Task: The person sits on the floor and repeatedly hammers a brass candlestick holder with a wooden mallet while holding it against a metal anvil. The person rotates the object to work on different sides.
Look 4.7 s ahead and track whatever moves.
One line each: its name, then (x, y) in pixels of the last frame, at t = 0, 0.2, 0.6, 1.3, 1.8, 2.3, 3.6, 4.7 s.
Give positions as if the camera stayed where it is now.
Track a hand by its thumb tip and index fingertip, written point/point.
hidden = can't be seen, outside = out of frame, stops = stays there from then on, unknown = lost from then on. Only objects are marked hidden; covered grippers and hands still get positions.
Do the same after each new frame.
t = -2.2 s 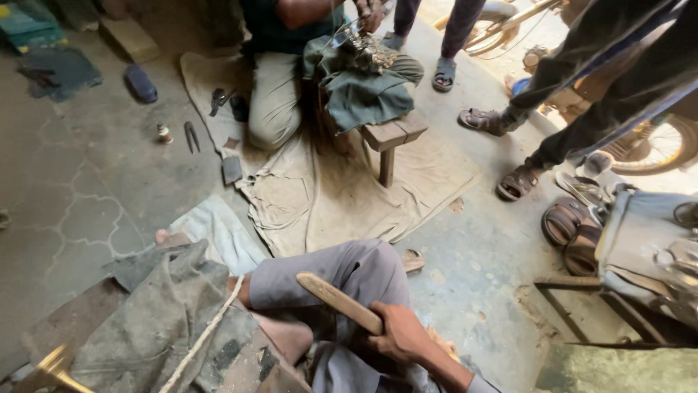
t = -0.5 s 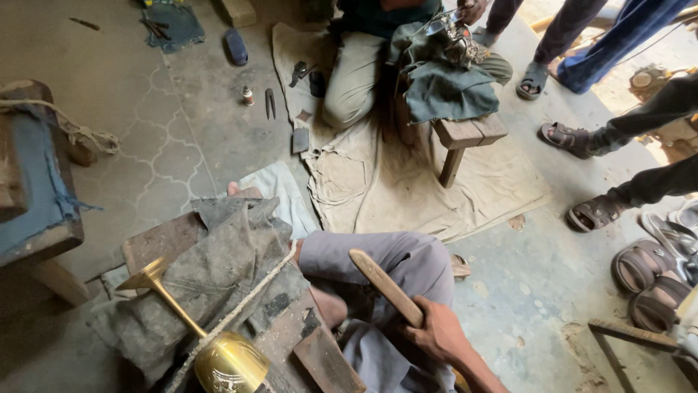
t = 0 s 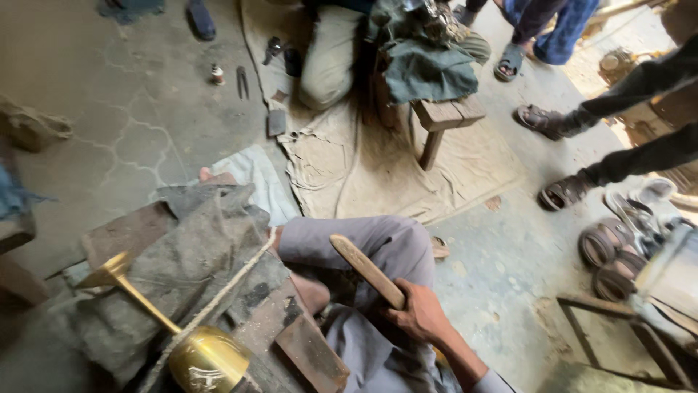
wooden mallet stick: (384, 287) (387, 314) (371, 292) (326, 273) (292, 241) (286, 253) (313, 273) (322, 259)
small metal chisel: hidden hidden outside (96, 372) (146, 353) (170, 342) (186, 339) (195, 326)
long-stemmed brass goblet: (180, 331) (180, 331) (180, 331) (127, 358) (130, 356) (134, 361) (133, 360) (142, 343)
right hand: (388, 307)/(394, 284) (367, 332)/(374, 302) (367, 328)/(371, 302) (319, 306)/(319, 270) (293, 271)/(289, 225) (311, 278)/(276, 249) (328, 285)/(304, 248) (321, 289)/(313, 253)

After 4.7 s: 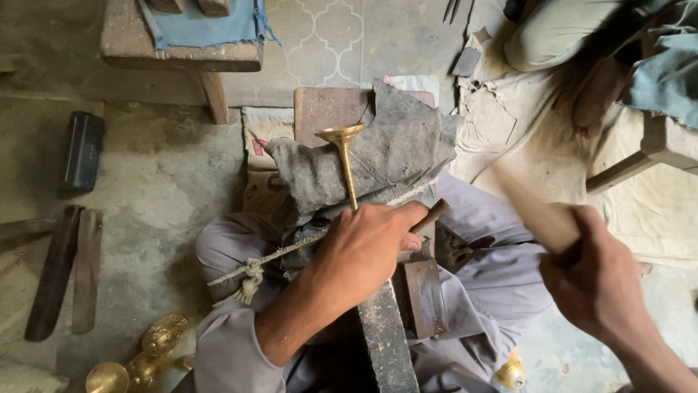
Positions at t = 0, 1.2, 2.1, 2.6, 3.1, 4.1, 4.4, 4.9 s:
wooden mallet stick: (556, 227) (548, 244) (553, 253) (565, 178) (449, 101) (427, 122) (342, 103) (302, 108)
small metal chisel: (426, 219) (428, 233) (361, 221) (331, 189) (324, 195) (330, 206) stops
long-stemmed brass goblet: (356, 205) (356, 214) (355, 211) (358, 210) (358, 208) (361, 220) stops
left hand: (412, 235)/(411, 226) (412, 241)/(422, 230) (379, 229)/(373, 217) (353, 194)/(332, 194) (351, 200)/(332, 199) (357, 212)/(339, 219) (362, 217)/(342, 211) (357, 216)/(341, 212)
right hand: (535, 253)/(548, 217) (558, 271)/(575, 231) (566, 265)/(584, 221) (571, 201)/(581, 154) (436, 98)/(399, 77) (435, 114)/(413, 105) (344, 140)/(381, 92) (316, 140)/(317, 91)

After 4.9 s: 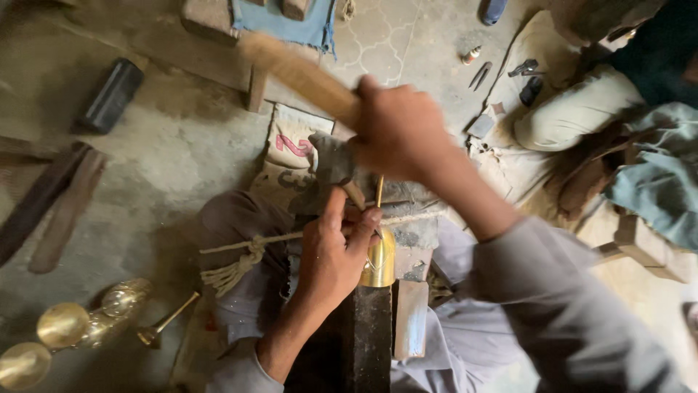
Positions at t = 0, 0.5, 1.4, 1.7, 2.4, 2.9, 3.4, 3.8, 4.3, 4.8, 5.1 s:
wooden mallet stick: (354, 109) (374, 135) (423, 110) (378, 108) (413, 135) (423, 128) (465, 165) (483, 184) (503, 181) (514, 207) (541, 192)
small metal chisel: (358, 200) (341, 202) (343, 201) (350, 196) (351, 207) (353, 204) (360, 210) (366, 218) (373, 218) (377, 223) (386, 216)
left hand: (378, 210)/(362, 205) (359, 210)/(349, 209) (356, 209)/(354, 202) (362, 207)/(357, 209) (359, 211)/(357, 207) (368, 215)/(358, 215) (371, 220)/(365, 215) (377, 224)/(364, 222) (386, 230)/(371, 223) (388, 231)/(380, 214) (397, 233)/(382, 219)
right hand: (357, 139)/(372, 99) (362, 117)/(367, 115) (405, 108)/(409, 113) (370, 95)/(361, 85) (414, 127)/(399, 114) (463, 127)/(437, 101) (503, 173)/(473, 136) (531, 189)/(498, 146) (551, 188)/(527, 161) (569, 214)/(543, 188) (569, 214)/(557, 180)

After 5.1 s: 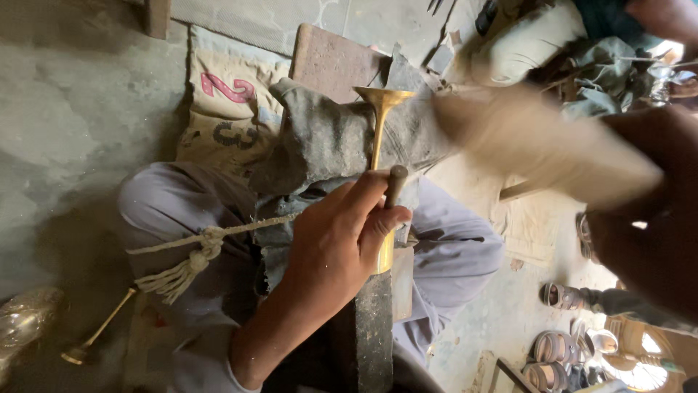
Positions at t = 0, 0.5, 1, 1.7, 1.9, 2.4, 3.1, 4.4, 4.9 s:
wooden mallet stick: (567, 153) (539, 186) (572, 168) (535, 210) (515, 187) (539, 187) (519, 206) (549, 180) (491, 215)
small metal chisel: (394, 191) (404, 204) (417, 194) (346, 228) (357, 222) (389, 202) (401, 213) (413, 217) (412, 222)
long-stemmed brass goblet: (377, 180) (374, 185) (376, 179) (363, 192) (372, 202) (370, 182) (372, 187) (366, 190) (360, 192)
left hand: (410, 213)/(388, 194) (420, 214)/(409, 187) (420, 221)/(414, 189) (371, 229)/(362, 204) (383, 231)/(363, 221) (405, 221)/(385, 200) (415, 228)/(403, 200) (415, 236)/(408, 211) (406, 247)/(396, 225)
right hand: (596, 178)/(591, 140) (586, 202)/(572, 193) (568, 201)/(572, 172) (574, 207)/(547, 169) (566, 228)/(546, 170) (553, 215)/(559, 176) (547, 217)/(548, 180) (518, 226)/(523, 200) (496, 231)/(498, 204)

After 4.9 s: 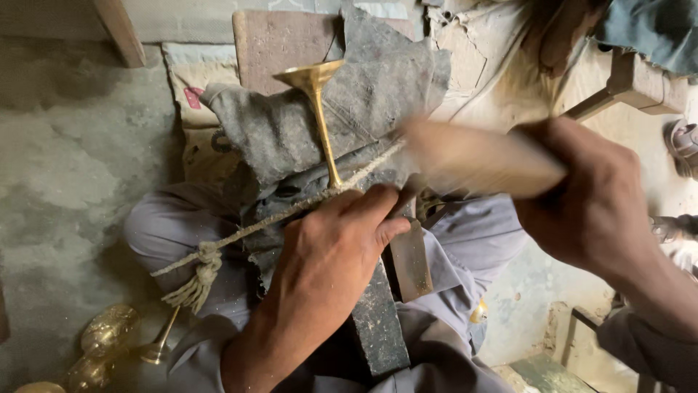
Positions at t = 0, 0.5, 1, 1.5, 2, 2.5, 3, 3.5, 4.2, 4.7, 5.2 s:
wooden mallet stick: (513, 164) (476, 173) (542, 215) (593, 171) (577, 82) (565, 58) (491, 94) (491, 184) (598, 158) (517, 154) (563, 168)
small metal chisel: (404, 198) (369, 192) (330, 185) (375, 175) (378, 167) (363, 180) (337, 206) (339, 196) (342, 184) (367, 197) (399, 201)
long-stemmed brass goblet: (335, 178) (334, 178) (333, 172) (331, 167) (330, 163) (332, 166) (333, 174) (318, 111) (329, 166) (331, 172) (333, 176)
left hand: (401, 228)/(386, 204) (401, 234)/(388, 199) (358, 198)/(348, 188) (388, 198)/(369, 165) (390, 199)/(372, 160) (379, 208)/(356, 171) (365, 221)/(339, 207) (359, 236)/(336, 224) (362, 205)/(342, 174) (385, 216)/(365, 182) (396, 233)/(392, 188)
right hand: (523, 182)/(520, 148) (505, 186)/(502, 156) (524, 233)/(543, 209) (541, 217)/(558, 193) (515, 168)/(531, 125) (534, 146)/(544, 89) (539, 150)/(546, 88) (535, 173)/(540, 82) (575, 203)/(597, 144) (558, 166)/(555, 116) (536, 195)/(546, 160)

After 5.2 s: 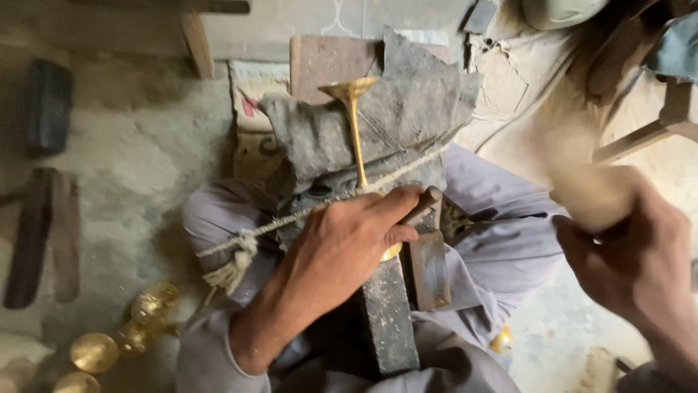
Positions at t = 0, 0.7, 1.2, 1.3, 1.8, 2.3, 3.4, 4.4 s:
wooden mallet stick: (589, 191) (595, 242) (612, 162) (609, 155) (539, 135) (523, 144) (559, 153) (519, 155)
small metal chisel: (421, 207) (393, 209) (386, 179) (390, 174) (375, 189) (376, 201) (404, 189) (384, 201)
long-stemmed brass goblet: (363, 180) (362, 178) (361, 167) (361, 166) (363, 173) stops
left hand: (416, 237)/(415, 195) (392, 217)/(392, 200) (402, 198)/(382, 171) (403, 197)/(380, 170) (396, 200)/(373, 170) (395, 207)/(378, 192) (414, 211)/(395, 186) (396, 212)/(380, 199)
right hand: (561, 216)/(572, 182) (572, 250)/(597, 223) (609, 205)/(653, 156) (604, 191)/(645, 134) (578, 143)/(560, 72) (580, 149)/(558, 75) (592, 170)/(589, 111) (582, 168)/(560, 115)

